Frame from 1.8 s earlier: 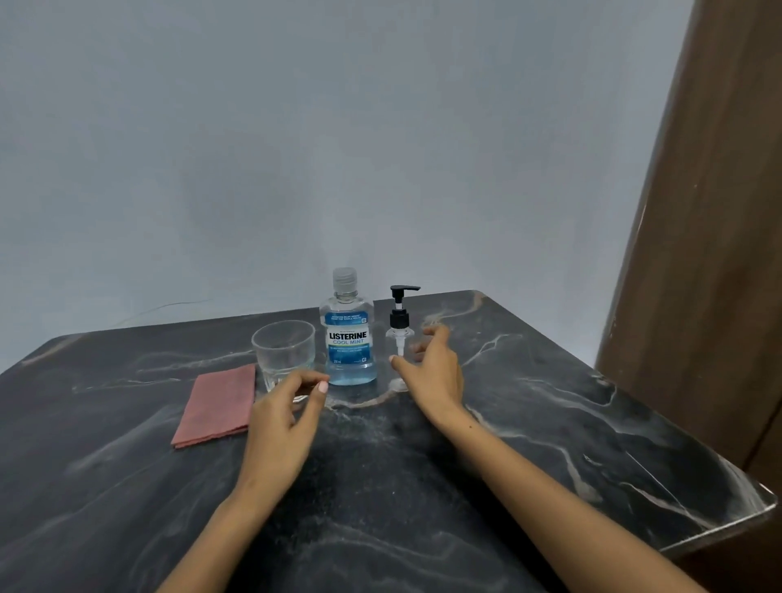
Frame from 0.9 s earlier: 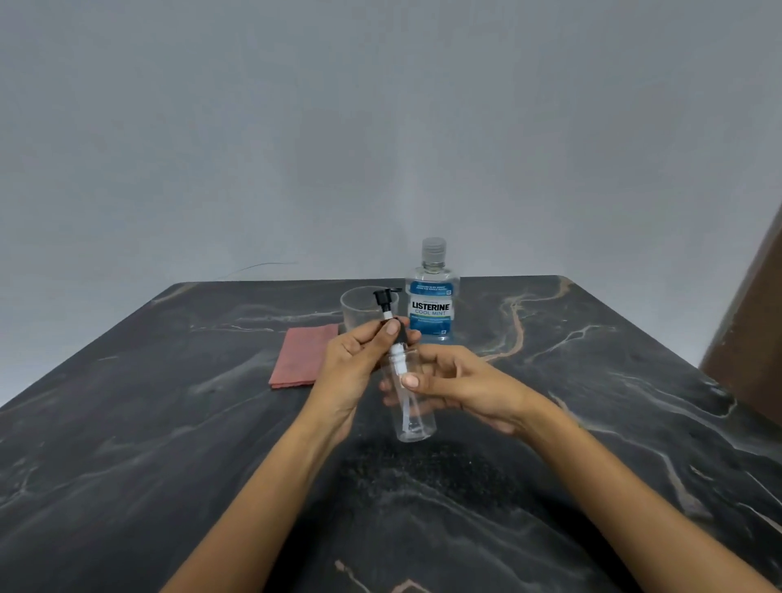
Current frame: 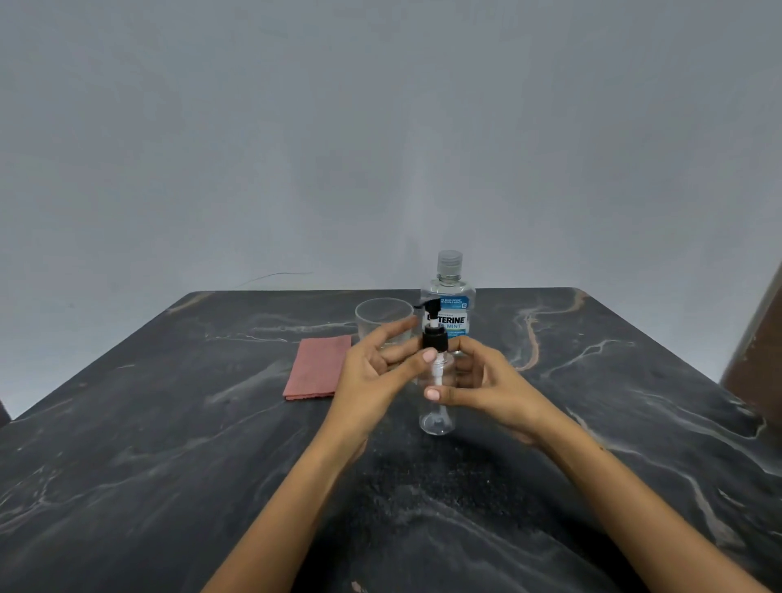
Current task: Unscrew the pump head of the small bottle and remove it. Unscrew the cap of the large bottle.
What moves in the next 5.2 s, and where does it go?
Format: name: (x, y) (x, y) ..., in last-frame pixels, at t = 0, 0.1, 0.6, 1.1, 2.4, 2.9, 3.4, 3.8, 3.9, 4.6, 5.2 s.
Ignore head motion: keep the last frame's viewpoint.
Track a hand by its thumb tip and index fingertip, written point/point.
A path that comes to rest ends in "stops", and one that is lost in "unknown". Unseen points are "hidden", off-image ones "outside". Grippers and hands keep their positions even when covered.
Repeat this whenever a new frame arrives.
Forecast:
small clear plastic bottle: (436, 391) (438, 388) (430, 397) (435, 396) (432, 405) (420, 409) (413, 407) stops
black pump head with white tube: (435, 339) (440, 336) (417, 346) (407, 337) (368, 393) (364, 418) (357, 424) (363, 418) stops
Listerine mouthwash bottle: (450, 317) (450, 317) (450, 317) (450, 317) (450, 317) (450, 317) (450, 317) (450, 317) (450, 317) (447, 322) (484, 378)
translucent bottle cap: (450, 260) (450, 260) (450, 260) (450, 260) (450, 260) (450, 260) (450, 260) (450, 260) (450, 260) (448, 264) (493, 302)
left hand: (435, 355)/(422, 317) (422, 347)/(413, 320) (431, 356)/(411, 325) (415, 337)/(395, 319) (377, 381)/(370, 386) (391, 410)/(365, 411) (384, 399)/(362, 405) (370, 380)/(362, 393) (370, 369)/(364, 379) (418, 304)/(415, 310) (498, 310)/(494, 275)
right hand: (426, 397)/(427, 356) (430, 394)/(429, 351) (418, 412)/(420, 364) (424, 413)/(422, 365) (421, 418)/(421, 372) (407, 422)/(411, 370) (403, 424)/(401, 375) (435, 430)/(422, 372) (460, 419)/(448, 377) (444, 315)/(463, 290) (488, 370)/(498, 318)

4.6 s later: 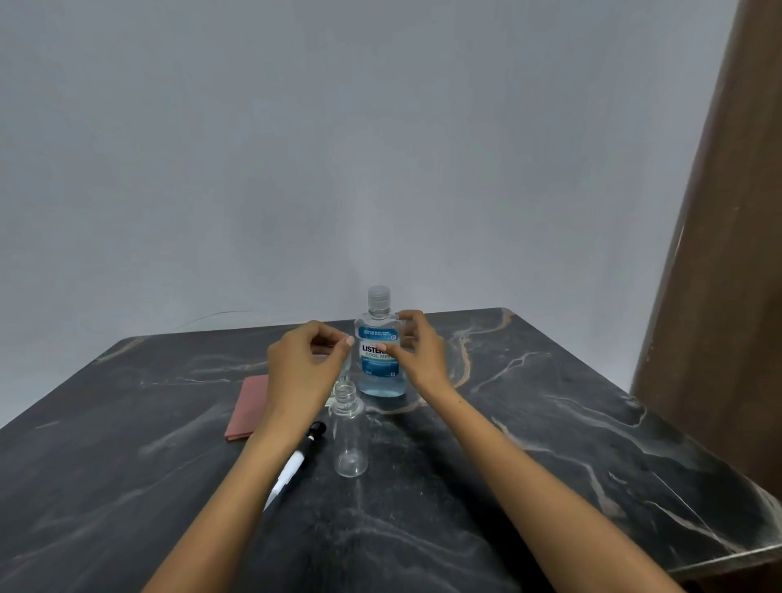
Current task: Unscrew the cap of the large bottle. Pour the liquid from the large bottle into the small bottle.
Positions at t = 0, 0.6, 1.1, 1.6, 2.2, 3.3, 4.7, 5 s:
Listerine mouthwash bottle: (381, 348) (407, 397) (408, 396) (409, 396) (410, 396) (410, 396) (422, 395) (428, 386)
translucent bottle cap: (379, 296) (410, 330) (409, 328) (409, 313) (426, 366) (440, 474) stops
left hand: (349, 335)/(347, 341) (415, 336)/(412, 305) (432, 332)/(416, 300) (425, 318)/(406, 295) (450, 372)/(425, 354) (370, 414)/(347, 389) (360, 422)/(338, 393) (359, 423)/(337, 390)
right hand: (380, 342)/(396, 318) (414, 389)/(419, 343) (415, 390)/(420, 341) (414, 390)/(421, 343) (423, 398)/(446, 366) (412, 397)/(437, 348) (405, 395)/(376, 346) (408, 386)/(376, 341)

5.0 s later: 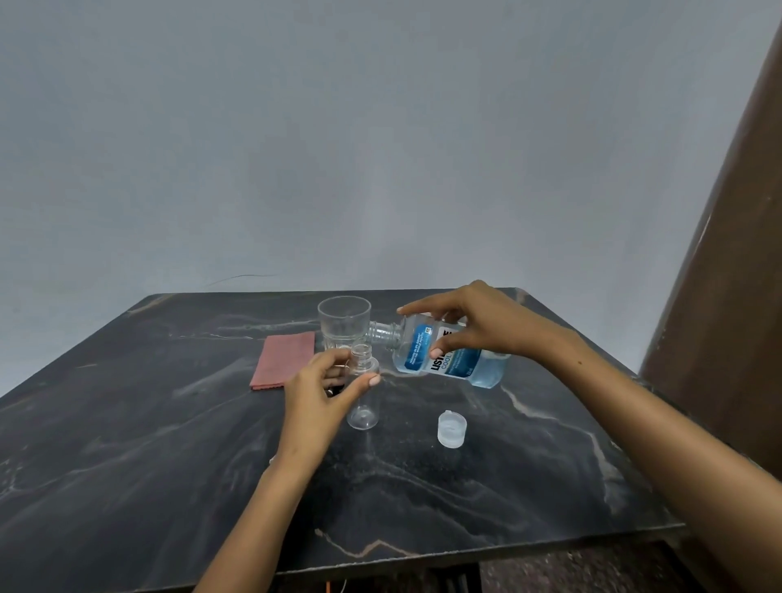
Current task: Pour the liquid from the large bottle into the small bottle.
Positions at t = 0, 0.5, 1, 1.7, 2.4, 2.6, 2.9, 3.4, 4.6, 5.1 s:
Listerine mouthwash bottle: (445, 348) (444, 341) (445, 339) (444, 332) (443, 331) (443, 331) (442, 330) stops
left hand: (378, 377)/(358, 348) (379, 379)/(361, 358) (378, 379)/(361, 352) (378, 379)/(359, 353) (382, 377)/(362, 350) (381, 376)/(355, 331) stops
right hand: (426, 348)/(398, 305) (428, 342)/(394, 303) (429, 341)/(392, 304) (431, 335)/(389, 304) (429, 334)/(389, 302) (429, 334)/(388, 303) (430, 335)/(387, 304) (428, 335)/(385, 302) stops

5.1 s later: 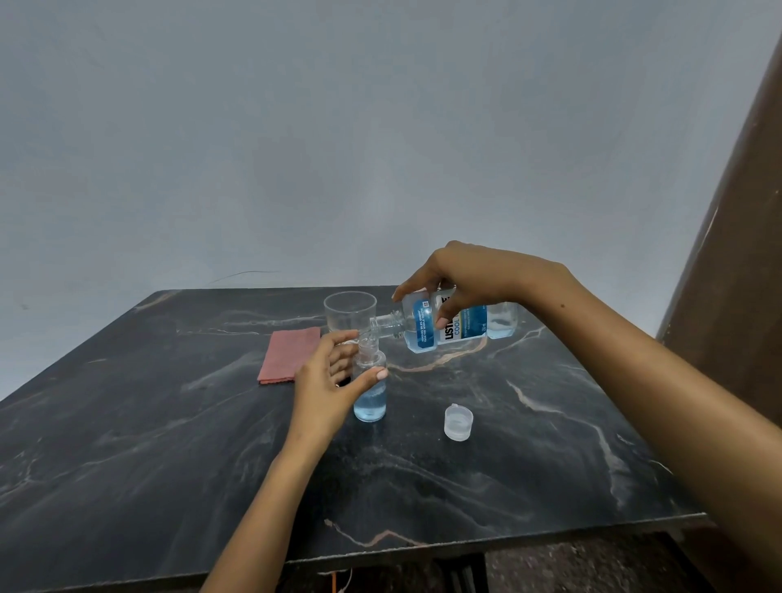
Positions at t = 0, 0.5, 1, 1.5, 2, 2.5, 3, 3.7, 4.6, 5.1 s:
Listerine mouthwash bottle: (448, 318) (448, 317) (449, 316) (448, 315) (449, 313) (448, 312) (447, 312) (447, 311) (447, 309) (446, 337)
right hand: (434, 323)/(390, 296) (434, 325)/(390, 295) (434, 322)/(390, 293) (434, 322)/(388, 293) (432, 319)/(388, 293) (431, 318)/(386, 292) (433, 318)/(387, 292) (432, 315)/(385, 290) (432, 311)/(383, 287) (436, 338)/(405, 305)

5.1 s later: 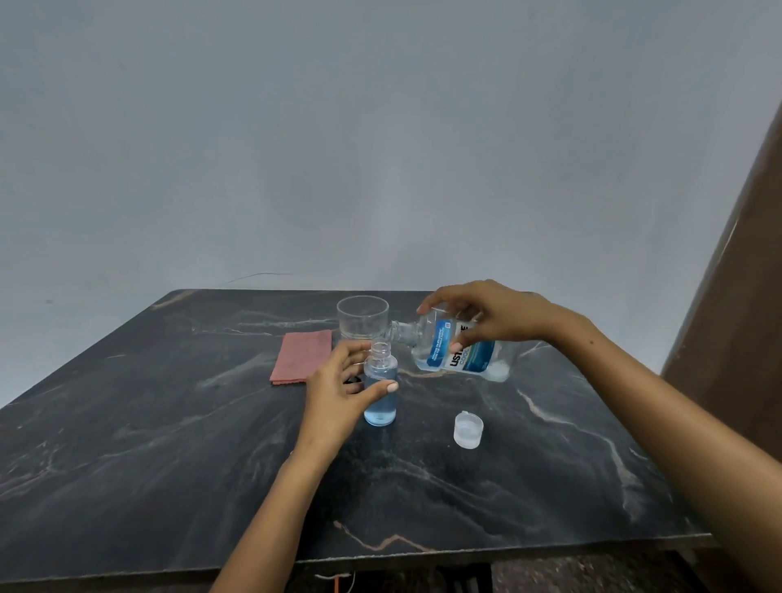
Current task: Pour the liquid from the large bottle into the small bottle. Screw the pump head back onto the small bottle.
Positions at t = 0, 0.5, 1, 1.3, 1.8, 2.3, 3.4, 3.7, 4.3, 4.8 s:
black pump head with white tube: (351, 386) (351, 386) (351, 386) (351, 386) (351, 386) (337, 392) (353, 279) (380, 334) (378, 345) (377, 345)
Listerine mouthwash bottle: (458, 344) (445, 353) stops
left hand: (397, 383)/(376, 344) (398, 384)/(376, 345) (397, 383)/(376, 343) (390, 366)/(376, 343) (339, 350)/(339, 348) (357, 385)/(347, 383) (355, 277)/(343, 272) (384, 335)/(374, 323) (389, 351)/(373, 336) (386, 348)/(376, 333)
right hand: (448, 345)/(418, 311) (448, 348)/(462, 313) (453, 373)/(479, 319) (438, 384)/(458, 354) (362, 381)/(383, 349) stops

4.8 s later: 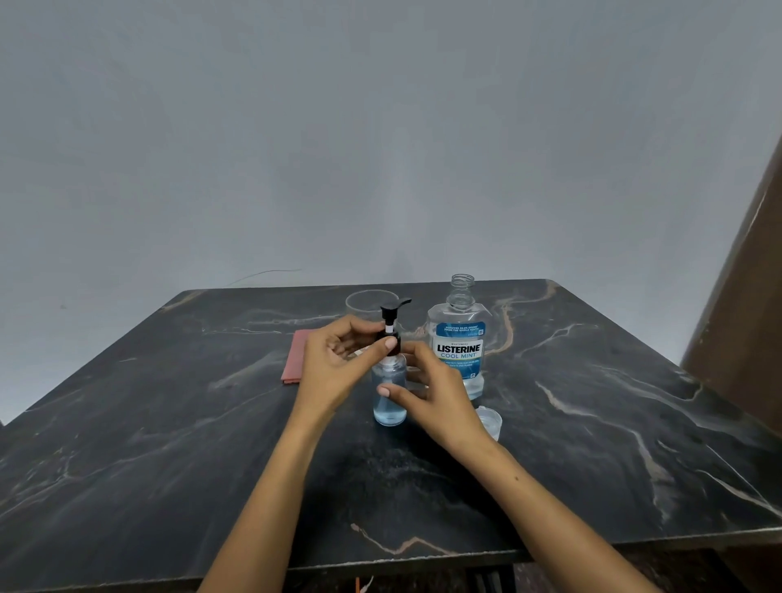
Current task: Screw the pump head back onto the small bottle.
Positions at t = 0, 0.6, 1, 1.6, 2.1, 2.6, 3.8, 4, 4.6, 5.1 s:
small clear plastic bottle: (390, 388) (391, 389) (388, 391) (385, 392) (385, 392) (386, 392) (375, 392) (372, 390) stops
black pump head with white tube: (390, 344) (390, 343) (387, 344) (384, 345) (384, 347) (383, 347) (373, 346) (368, 344) stops
translucent bottle cap: (489, 423) (489, 423) (489, 423) (489, 423) (489, 423) (489, 423) (489, 423) (489, 423) (489, 423) (496, 379)
left hand: (398, 343)/(387, 329) (413, 346)/(390, 332) (398, 352)/(393, 327) (389, 354)/(384, 330) (395, 353)/(381, 333) (400, 361)/(385, 331) (389, 355)/(381, 328) (380, 358)/(373, 323) (441, 366)/(431, 335) (467, 337)/(443, 297)
right hand: (376, 384)/(390, 347) (378, 385)/(394, 354) (376, 387)/(392, 349) (375, 389)/(384, 352) (374, 389)/(382, 352) (374, 390)/(382, 356) (364, 388)/(371, 354) (360, 385)/(370, 348) (463, 399)/(464, 380) (482, 397)/(496, 369)

